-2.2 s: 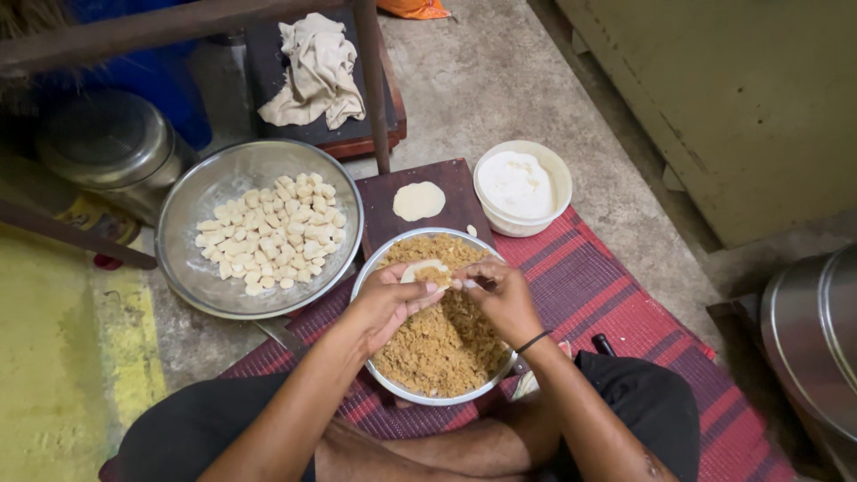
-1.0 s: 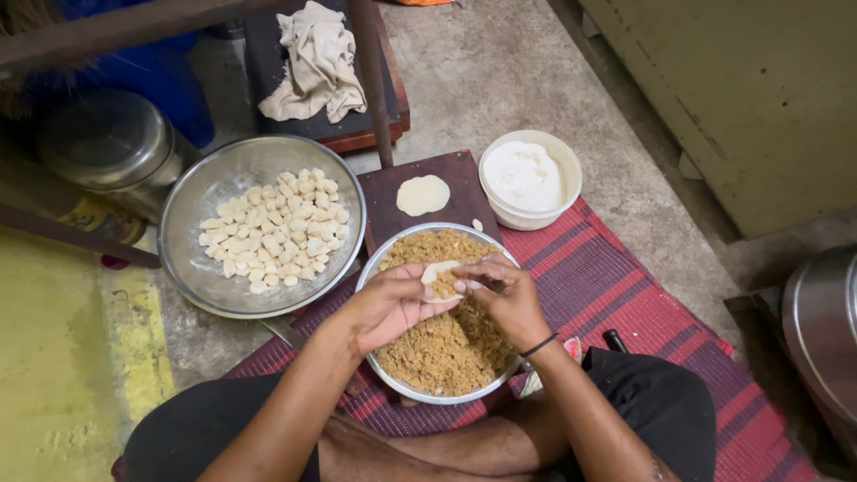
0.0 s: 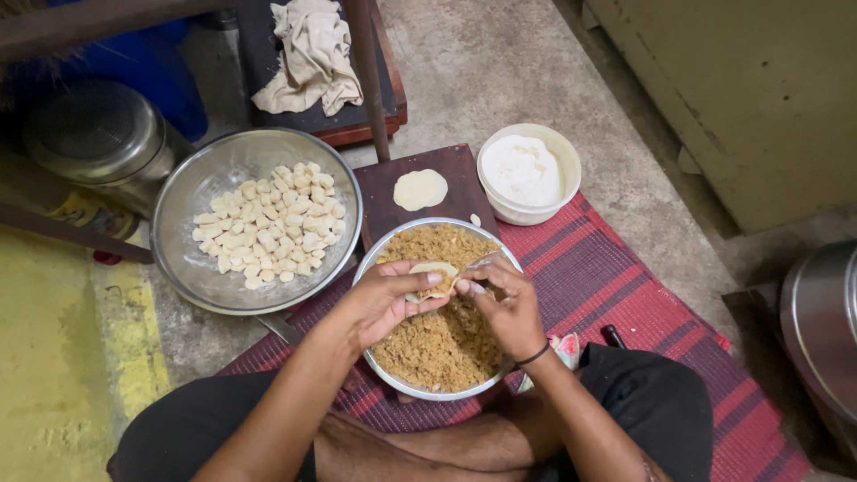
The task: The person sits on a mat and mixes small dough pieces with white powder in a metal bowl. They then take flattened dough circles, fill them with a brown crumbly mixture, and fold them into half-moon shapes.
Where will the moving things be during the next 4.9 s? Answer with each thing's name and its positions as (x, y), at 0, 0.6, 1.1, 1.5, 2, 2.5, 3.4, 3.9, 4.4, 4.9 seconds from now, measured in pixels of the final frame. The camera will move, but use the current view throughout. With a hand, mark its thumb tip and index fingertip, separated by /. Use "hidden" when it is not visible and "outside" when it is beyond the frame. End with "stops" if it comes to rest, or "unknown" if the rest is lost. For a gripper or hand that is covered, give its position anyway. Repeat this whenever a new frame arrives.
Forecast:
filled dough dumpling: (435, 278) (434, 299) (429, 290) (433, 296) (433, 292) (437, 297) (440, 297) (440, 297) (439, 297) (451, 282)
left hand: (433, 279)/(443, 269) (438, 291)/(446, 283) (431, 279)/(441, 276) (438, 293)/(449, 281) (433, 283)/(447, 277) (437, 293)/(453, 281) (434, 294)/(452, 284) (432, 293)/(448, 279) (436, 294)/(447, 271) (457, 302)/(458, 268)
right hand: (465, 288)/(462, 279) (462, 295)/(456, 285) (461, 291)/(451, 280) (462, 294)/(459, 281) (461, 297)/(458, 286) (465, 295)/(458, 287) (463, 299)/(456, 291) (461, 303)/(455, 293) (455, 304)/(446, 292) (471, 287)/(465, 281)

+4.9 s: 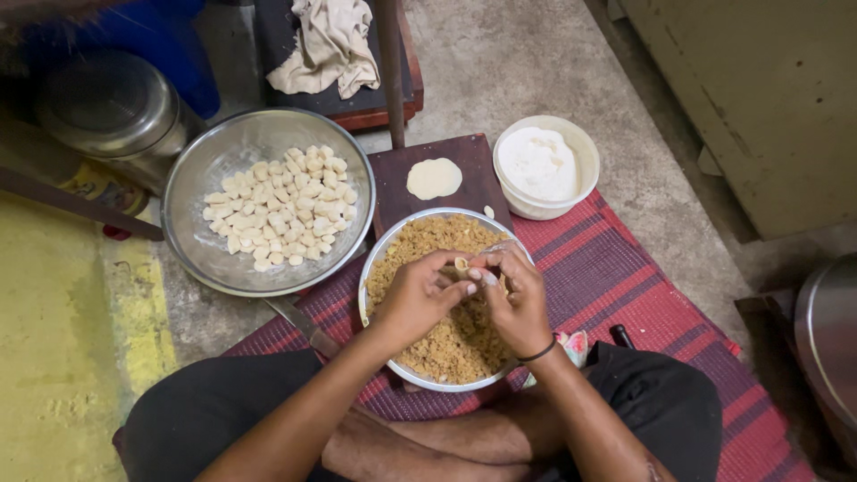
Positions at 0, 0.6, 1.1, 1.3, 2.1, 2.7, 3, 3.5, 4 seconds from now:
filled dough dumpling: (462, 268) (461, 270) (465, 270) (463, 268) (589, 236) outside hidden hidden hidden
flat dough circle: (434, 178) (434, 178) (434, 178) (434, 178) (434, 178) (434, 178) (434, 178) (417, 170) (388, 162)
left hand: (467, 288)/(469, 255) (466, 286)/(461, 264) (463, 285)/(465, 266) (465, 284)/(461, 264) (434, 241)/(444, 232) (418, 239)/(422, 224) (410, 244)/(415, 217) (407, 224)/(410, 209) (402, 202)/(403, 194)
right hand: (482, 274)/(476, 268) (480, 272)/(477, 268) (480, 268)/(478, 267) (483, 268)/(476, 265) (596, 266)/(588, 256) (658, 251)/(657, 243) (472, 185)/(475, 177) (425, 167)/(441, 160) (418, 164)/(417, 146)

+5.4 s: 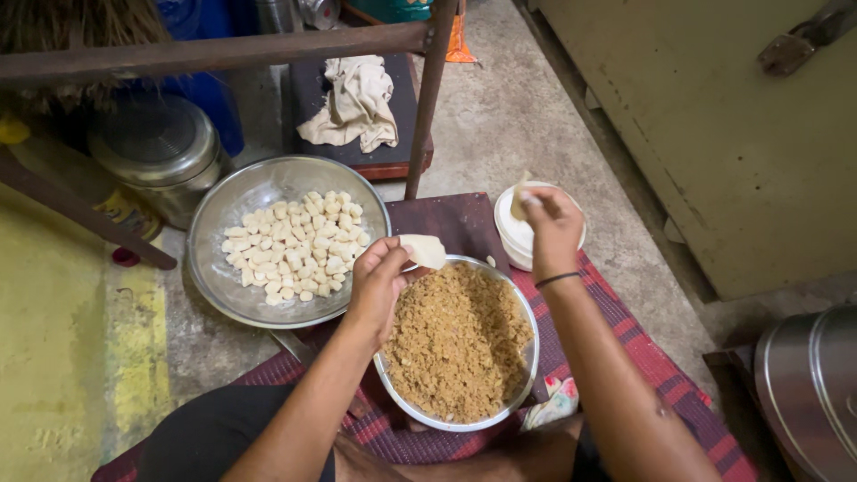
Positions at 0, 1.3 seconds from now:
flat dough circle: (423, 252) (447, 260)
flat dough circle: (520, 199) (469, 236)
left hand: (409, 250)/(416, 249) (439, 265)/(445, 259)
right hand: (523, 200)/(518, 193) (465, 258)/(457, 258)

